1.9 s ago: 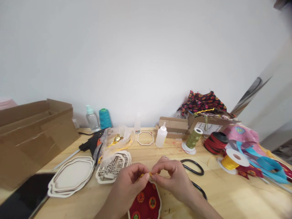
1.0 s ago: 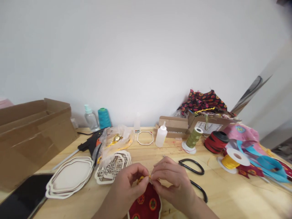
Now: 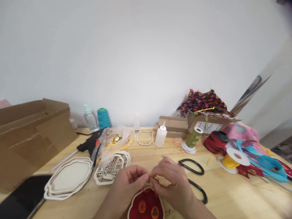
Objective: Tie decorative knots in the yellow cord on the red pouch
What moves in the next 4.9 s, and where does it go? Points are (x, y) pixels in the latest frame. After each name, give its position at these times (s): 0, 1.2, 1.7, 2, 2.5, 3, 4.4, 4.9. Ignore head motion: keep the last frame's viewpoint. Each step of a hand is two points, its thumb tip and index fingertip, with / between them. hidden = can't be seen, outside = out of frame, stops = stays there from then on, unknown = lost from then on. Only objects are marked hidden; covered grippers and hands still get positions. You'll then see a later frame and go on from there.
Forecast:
red patterned pouch with cream lattice frame: (146, 208) (148, 209) (148, 209) (148, 207) (147, 207) (148, 204) (148, 203) (146, 202)
knotted yellow cord: (149, 176) (151, 179) (152, 179) (152, 176) (152, 179) (152, 176) (151, 172) (150, 169)
left hand: (151, 175)/(149, 180) (153, 178)/(150, 182) (153, 178)/(151, 182) (153, 178)/(153, 179) (151, 179)/(150, 181) (151, 178)/(152, 179) (151, 172)/(151, 175) (148, 172)/(148, 173)
right hand: (155, 174)/(151, 181) (155, 179)/(153, 184) (158, 178)/(155, 183) (158, 176)/(156, 180) (155, 180)/(153, 183) (158, 174)/(156, 178) (156, 171)/(152, 174) (156, 171)/(152, 175)

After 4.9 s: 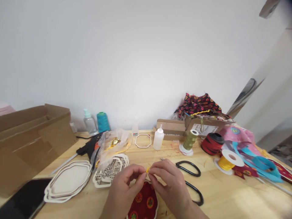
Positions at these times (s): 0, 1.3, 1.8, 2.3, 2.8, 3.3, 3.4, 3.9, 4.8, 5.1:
red patterned pouch with cream lattice frame: (143, 203) (143, 205) (144, 206) (143, 207) (142, 204) (141, 208) (141, 210) stops
left hand: (145, 174)/(146, 175) (146, 176)/(148, 179) (148, 177)/(150, 179) (147, 178)/(148, 181) (147, 173)/(149, 174) (149, 174)/(151, 176) (149, 174)/(151, 176) (149, 174)/(151, 180) (149, 174)/(148, 182) (147, 174)/(144, 184)
right hand: (152, 173)/(149, 176) (150, 176)/(150, 181) (154, 176)/(154, 183) (154, 177)/(154, 183) (154, 168)/(155, 176) stops

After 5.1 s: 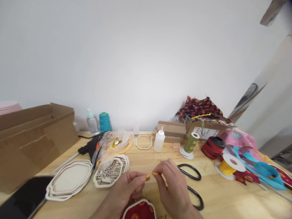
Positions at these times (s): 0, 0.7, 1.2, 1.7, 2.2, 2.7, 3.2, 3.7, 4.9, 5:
left hand: (148, 176)/(145, 185) (148, 174)/(144, 186) (146, 172)/(142, 190) (148, 175)/(140, 192) (147, 177)/(142, 192) (148, 179)/(147, 187) (148, 180)/(151, 181) (146, 182)/(148, 187) (143, 181)/(148, 183) (142, 181)/(147, 184)
right hand: (157, 171)/(155, 177) (152, 175)/(150, 181) (153, 174)/(152, 182) (153, 174)/(151, 183) (151, 173)/(150, 183) (151, 177)/(150, 186) (152, 175)/(152, 183) (150, 178)/(151, 184) (151, 176)/(152, 186) (151, 177)/(152, 186)

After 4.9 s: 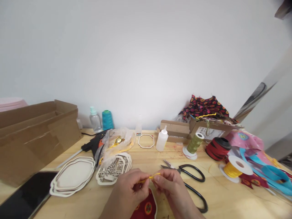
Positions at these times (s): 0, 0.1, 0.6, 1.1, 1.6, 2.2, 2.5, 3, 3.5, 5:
left hand: (145, 180)/(150, 182) (144, 180)/(149, 183) (144, 180)/(147, 186) (146, 179)/(153, 179) (149, 178)/(150, 184) (150, 176)/(151, 186) (151, 178)/(152, 185) (148, 180)/(151, 187) (150, 175)/(152, 184) (150, 178)/(149, 189)
right hand: (154, 176)/(155, 185) (154, 177)/(154, 186) (155, 176)/(156, 185) (149, 178)/(148, 179) (152, 176)/(150, 181) (153, 179)/(151, 183) (153, 177)/(152, 182) (154, 178)/(152, 185) (154, 178)/(150, 181) (152, 176)/(151, 185)

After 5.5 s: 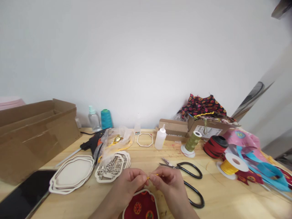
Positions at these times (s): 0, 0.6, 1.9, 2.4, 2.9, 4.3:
red patterned pouch with cream lattice frame: (141, 207) (140, 206) (139, 207) (142, 205) (170, 160) (155, 179)
knotted yellow cord: (148, 178) (149, 174) hidden (134, 168) (151, 161) (127, 161)
left hand: (148, 176)/(146, 188) (151, 175)/(154, 177) (146, 168)/(149, 179) (127, 154)/(131, 148) (127, 151)/(134, 147) (139, 164)/(141, 167)
right hand: (150, 176)/(149, 183) (152, 171)/(151, 178) (164, 158)/(160, 170) (144, 197)/(143, 188) (171, 155)/(163, 160) (149, 165)/(131, 181)

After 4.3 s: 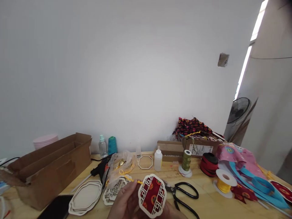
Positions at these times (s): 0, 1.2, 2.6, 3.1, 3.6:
red patterned pouch with cream lattice frame: (152, 195) (146, 202) outside (226, 217) outside
knotted yellow cord: (130, 179) (128, 186) (201, 202) (198, 194) hidden
left hand: (139, 181)/(141, 184) (124, 176)/(126, 165) unknown
right hand: (147, 184)/(134, 200) (149, 205)/(141, 197) outside/(222, 200) (239, 201)/(208, 209) outside/(180, 199)

